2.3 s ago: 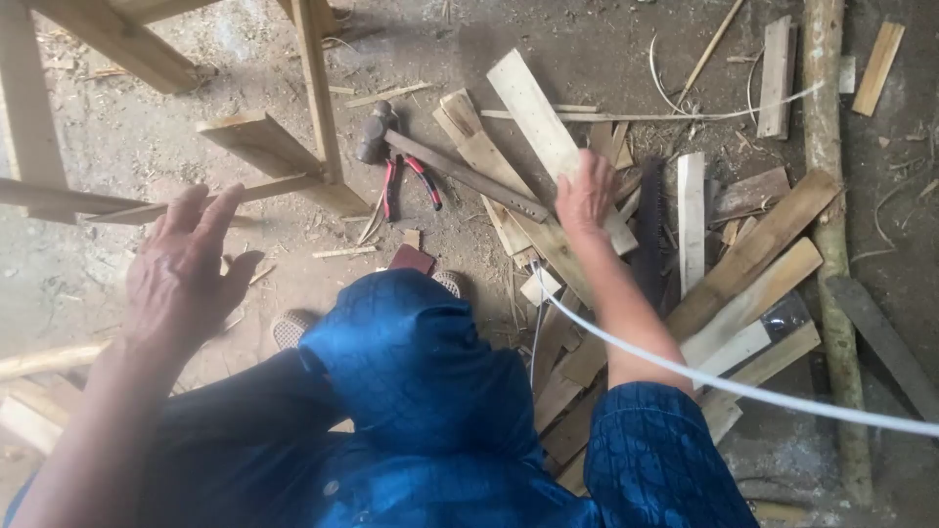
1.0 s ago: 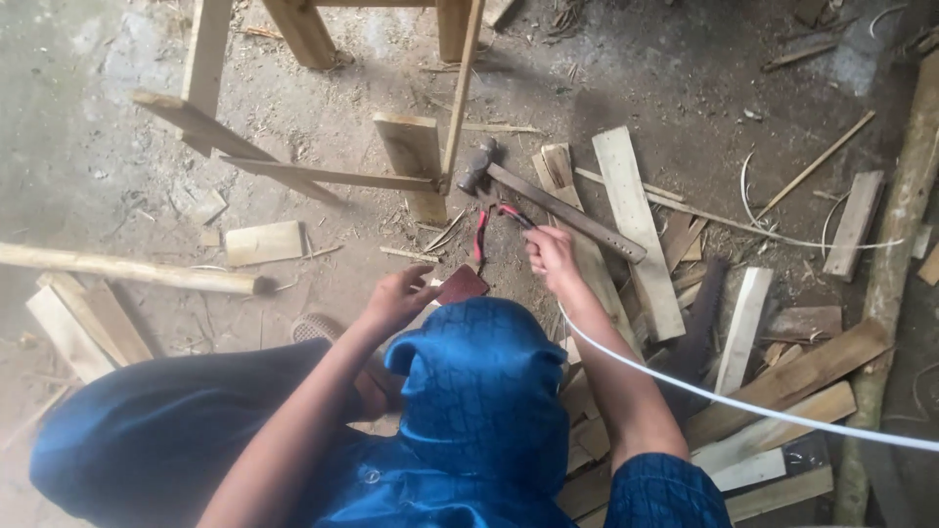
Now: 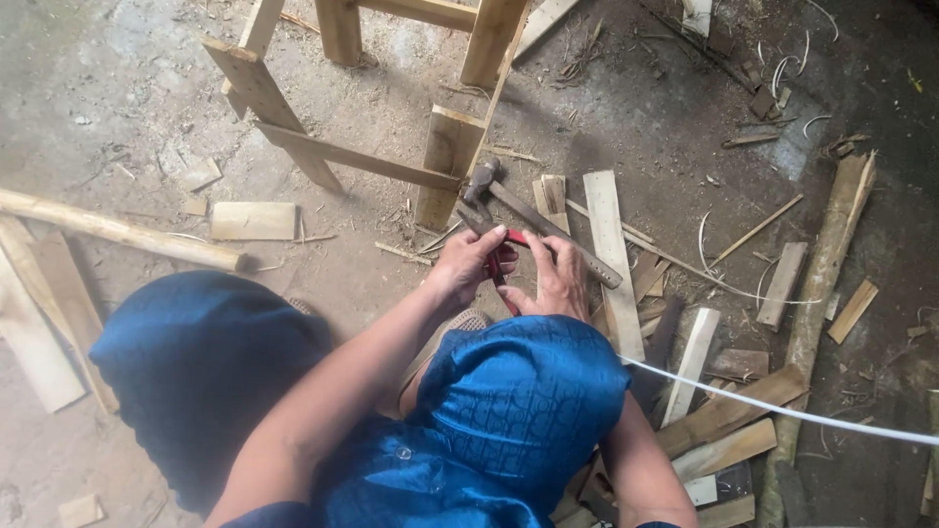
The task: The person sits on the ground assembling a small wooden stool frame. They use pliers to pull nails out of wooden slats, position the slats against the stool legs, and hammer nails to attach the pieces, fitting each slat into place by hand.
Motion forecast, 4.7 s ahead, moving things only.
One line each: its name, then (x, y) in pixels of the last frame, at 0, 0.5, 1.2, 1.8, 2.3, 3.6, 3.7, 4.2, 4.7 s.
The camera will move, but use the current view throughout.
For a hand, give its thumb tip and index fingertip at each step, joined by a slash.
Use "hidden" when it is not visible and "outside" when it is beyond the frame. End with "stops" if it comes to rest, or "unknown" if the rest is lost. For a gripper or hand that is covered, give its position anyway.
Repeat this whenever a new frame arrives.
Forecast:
red-handled pliers: (493, 239) (481, 231) (480, 223) (474, 218) (469, 216) (476, 211) (475, 209) (472, 211) (469, 217)
wooden stool frame: (364, 154) (364, 154) (364, 154) (376, 160) (410, 165) (399, 168) stops
left hand: (500, 228)/(502, 233) (491, 215)/(494, 221) (477, 150)/(443, 95) (478, 135)/(465, 141) (368, 142)/(331, 118) (309, 90)/(259, 66) (309, 92)/(257, 68) (309, 92)/(260, 72) (303, 92)/(261, 58)
right hand: (498, 288)/(526, 232) (483, 281)/(512, 214) (506, 265)/(515, 212) (522, 234)/(519, 209) (517, 244)/(519, 217) (528, 229)/(526, 211) (530, 230)/(526, 209) (526, 256)/(520, 216) (525, 260)/(521, 217)

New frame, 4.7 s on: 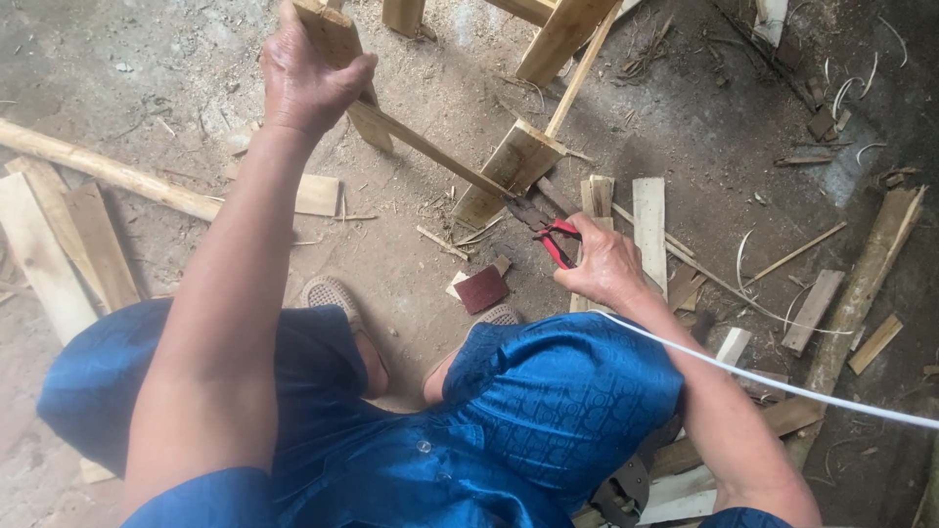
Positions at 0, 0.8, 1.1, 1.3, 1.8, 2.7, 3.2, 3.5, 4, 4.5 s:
red-handled pliers: (543, 229) (554, 218) (555, 210) (553, 208) (550, 209) (553, 209) (547, 213) (546, 209) (548, 223) (546, 247)
left hand: (369, 56)/(329, 10) (364, 69)/(327, 34) (365, 73)/(330, 41) (363, 76)/(332, 45) (358, 75)/(331, 47) (379, 66)/(335, 45) (374, 63)/(337, 44) (374, 64)/(341, 49) (377, 67)/(343, 45) (371, 72)/(341, 51)
right hand: (567, 269)/(570, 223) (577, 246)/(580, 205) (601, 241)/(567, 192) (614, 229)/(567, 189) (583, 238)/(568, 190) (570, 239)/(583, 214) (568, 229)/(575, 210) (567, 217)/(576, 211) (545, 252)/(558, 237) (534, 276)/(544, 266)

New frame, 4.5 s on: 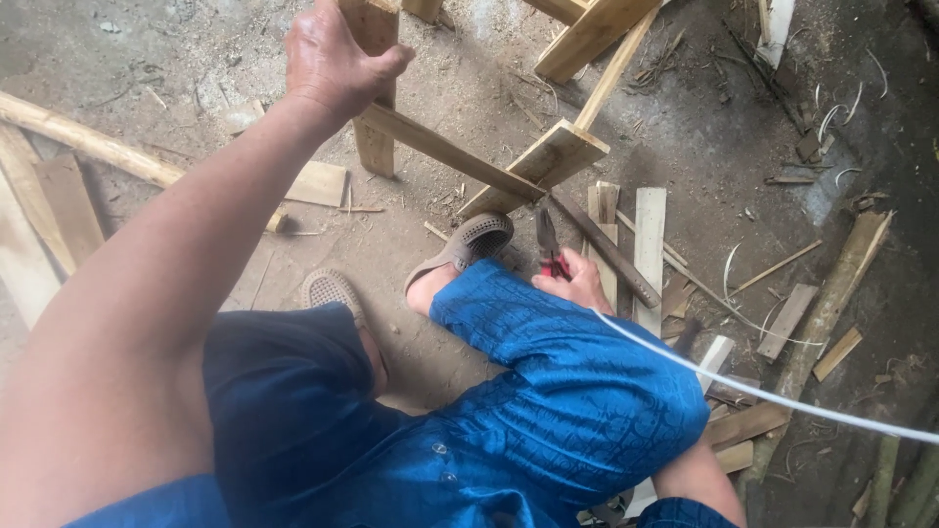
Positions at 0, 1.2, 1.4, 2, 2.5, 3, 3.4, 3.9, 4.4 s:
wooden stool frame: (455, 151) (446, 151) (446, 149) stops
left hand: (402, 51)/(370, 22) (407, 51)/(362, 14) (408, 59)/(359, 11) (411, 51)/(365, 10) (407, 55)/(360, 15) (409, 53)/(356, 9) (408, 51)/(361, 1) stops
right hand: (536, 281)/(546, 271) (533, 194)/(539, 200) (537, 189)/(545, 197) (534, 198)/(539, 210) (525, 183)/(548, 201) (523, 188)/(540, 209) (514, 197)/(533, 216) (504, 204)/(521, 222) (518, 190)/(537, 206)

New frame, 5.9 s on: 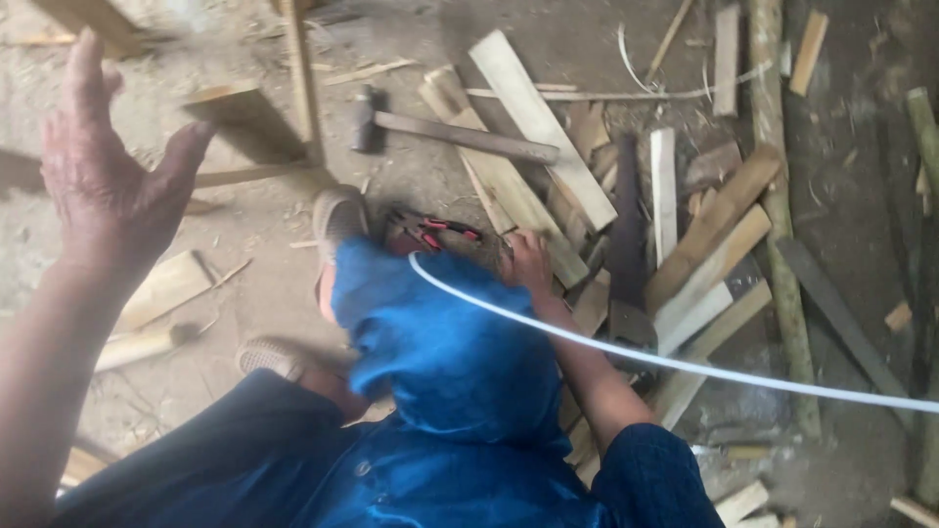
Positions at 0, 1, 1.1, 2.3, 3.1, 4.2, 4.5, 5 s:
red-handled pliers: (428, 229) (428, 229) (428, 229) (472, 235) (367, 227) (344, 217) (345, 216) (345, 210)
wooden stool frame: (242, 164) (229, 158) (224, 155) (174, 170) (185, 194) stops
left hand: (195, 128)/(91, 38) (207, 96)/(197, 63) (210, 89)/(202, 66) (278, 206)/(263, 214) (233, 186)/(256, 191) (236, 190)/(262, 198) stops
right hand: (504, 254)/(506, 235) (450, 248)/(455, 224) (451, 247)/(459, 235) (491, 245)/(490, 238) (404, 239)/(397, 230) (343, 246)/(358, 226) (326, 239)/(360, 222) (341, 225)/(363, 229)

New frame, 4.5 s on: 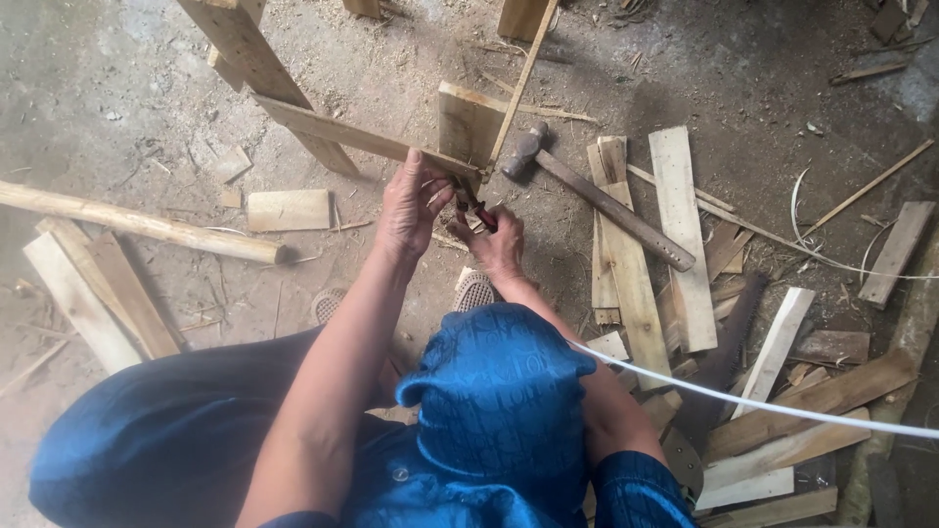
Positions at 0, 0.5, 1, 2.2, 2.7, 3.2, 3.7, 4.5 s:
red-handled pliers: (474, 210) (476, 204) (485, 201) (490, 256) (405, 238) (384, 224) (369, 223) (361, 251)
wooden stool frame: (370, 136) (366, 132) (374, 135) (368, 141) (346, 147) (333, 136) (320, 114) (320, 114)
left hand: (415, 150)/(424, 163) (415, 147)/(426, 161) (423, 151)/(431, 164) (261, 115)/(213, 106) (290, 112)/(274, 114) (291, 103)/(276, 105) (382, 239)/(386, 235) (390, 253)/(384, 258)
right hand: (447, 221)/(480, 220) (463, 216)/(478, 228) (480, 220)/(496, 226) (493, 280)/(515, 256) (441, 226)/(436, 212) (408, 214)/(410, 209) (373, 211)/(374, 208) (369, 275)/(329, 215)

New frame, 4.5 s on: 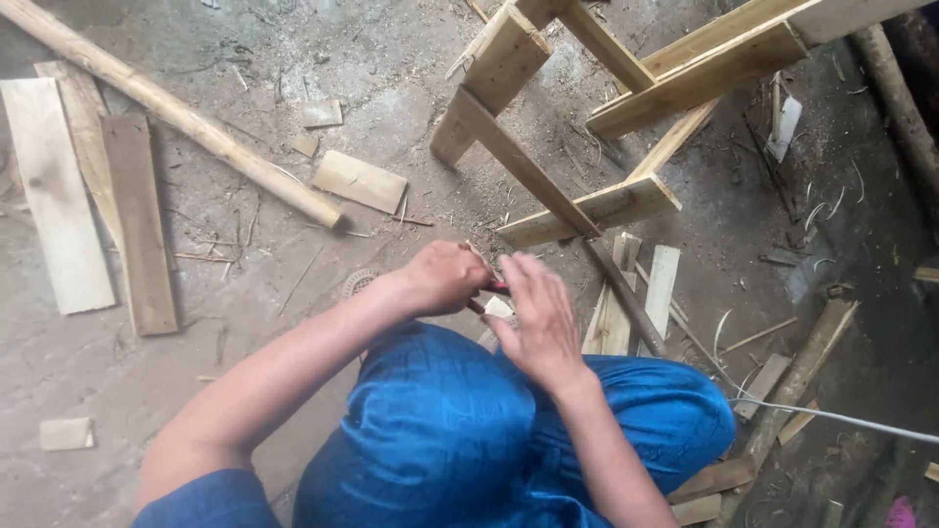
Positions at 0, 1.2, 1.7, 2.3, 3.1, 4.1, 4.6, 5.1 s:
red-handled pliers: (486, 290) (491, 223) (549, 164) (557, 146) (532, 57) (576, 22) (543, 57) (543, 59)
wooden stool frame: (525, 166) (525, 166) (511, 139) (508, 159) (500, 168) (518, 180) (511, 170) (506, 165)
left hand: (475, 291)/(467, 292) (486, 177)/(489, 109) (456, 135)/(433, 57) (466, 132)/(455, 96) (455, 146)/(455, 112) (502, 105)/(466, 32) (504, 103)/(470, 30) (507, 100)/(472, 27)
right hand: (486, 317)/(502, 256) (481, 265)/(473, 233) (550, 190)/(565, 148) (553, 173)/(578, 141) (529, 91)/(536, 51) (567, 55)/outside (539, 91)/(548, 57) (542, 87)/(548, 85)

